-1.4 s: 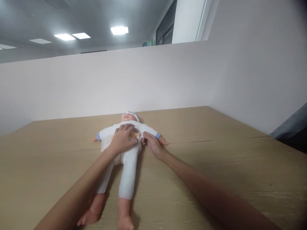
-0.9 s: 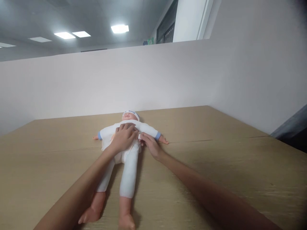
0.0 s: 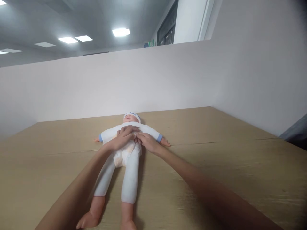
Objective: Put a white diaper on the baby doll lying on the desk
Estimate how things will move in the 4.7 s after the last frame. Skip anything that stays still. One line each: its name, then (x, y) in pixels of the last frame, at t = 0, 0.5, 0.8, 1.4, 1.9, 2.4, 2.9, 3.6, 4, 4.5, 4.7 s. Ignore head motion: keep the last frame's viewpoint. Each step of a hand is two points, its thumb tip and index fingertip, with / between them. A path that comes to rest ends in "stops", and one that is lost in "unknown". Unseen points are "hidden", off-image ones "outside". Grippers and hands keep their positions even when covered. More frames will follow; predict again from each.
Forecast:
white diaper: (125, 151) (125, 152) (126, 151) (127, 152) (126, 152) (125, 151) (124, 147) (123, 146) (122, 147) (119, 155) (120, 155)
left hand: (135, 134)/(142, 131) (134, 137)/(140, 132) (135, 137)/(141, 133) (136, 137)/(141, 135) (136, 137)/(141, 135) (140, 139)/(141, 135) (135, 138)/(137, 131) (97, 144)/(97, 147) (106, 150)/(104, 152) (107, 147)/(105, 146) (108, 149)/(105, 144)
right hand: (135, 134)/(137, 142) (138, 133)/(142, 141) (136, 136)/(143, 142) (143, 139)/(147, 142) (141, 159)/(137, 146) (139, 166)/(137, 154) (143, 167)/(140, 160) (148, 152)/(147, 148) (135, 157)/(128, 151) (104, 145)/(102, 148) (109, 147)/(106, 150)

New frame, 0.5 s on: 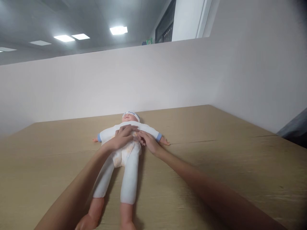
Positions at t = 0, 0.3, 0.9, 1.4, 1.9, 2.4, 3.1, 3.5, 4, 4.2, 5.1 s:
white diaper: (124, 151) (125, 151) (126, 151) (125, 152) (124, 151) (123, 147) (122, 146) (121, 147) (118, 155) stops
left hand: (133, 137)/(139, 132) (134, 137)/(140, 132) (135, 136)/(140, 135) (134, 137)/(140, 135) (139, 138)/(140, 134) (134, 138)/(135, 130) (96, 145)/(96, 148) (105, 150)/(103, 153) (106, 147)/(103, 146) (107, 149)/(103, 144) (106, 144)/(107, 144)
right hand: (137, 132)/(141, 140) (135, 136)/(142, 141) (142, 138)/(146, 141) (140, 159)/(136, 146) (138, 166)/(136, 154) (143, 166)/(139, 159) (147, 152)/(146, 148) (134, 157)/(127, 151) (102, 145)/(100, 148) (107, 148)/(105, 151) (107, 150)/(106, 147)

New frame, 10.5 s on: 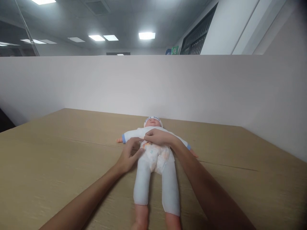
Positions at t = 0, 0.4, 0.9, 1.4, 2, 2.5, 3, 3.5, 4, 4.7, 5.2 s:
white diaper: (154, 155) (156, 155) (156, 156) (157, 155) (158, 160) (158, 163) (156, 163) (157, 164) (158, 166) stops
baby doll in white outfit: (154, 146) (155, 147) (155, 147) (156, 146) (159, 150) (158, 153) stops
left hand: (143, 148)/(144, 141) (147, 150)/(146, 142) (147, 153)/(149, 144) (145, 152)/(151, 145) (148, 175)/(139, 161) (147, 184)/(153, 181) (147, 186)/(151, 185) (148, 186)/(147, 182) (160, 187)/(148, 174) (158, 185)/(145, 172) (152, 191)/(144, 179)
right hand: (145, 140)/(153, 141) (148, 142)/(155, 142) (151, 145)/(161, 142) (173, 147)/(178, 149) (182, 205)/(179, 170) (189, 208)/(174, 192) (172, 194)/(168, 189) (184, 197)/(173, 184) (180, 197)/(175, 188) (174, 196)/(167, 188) (176, 197)/(168, 184)

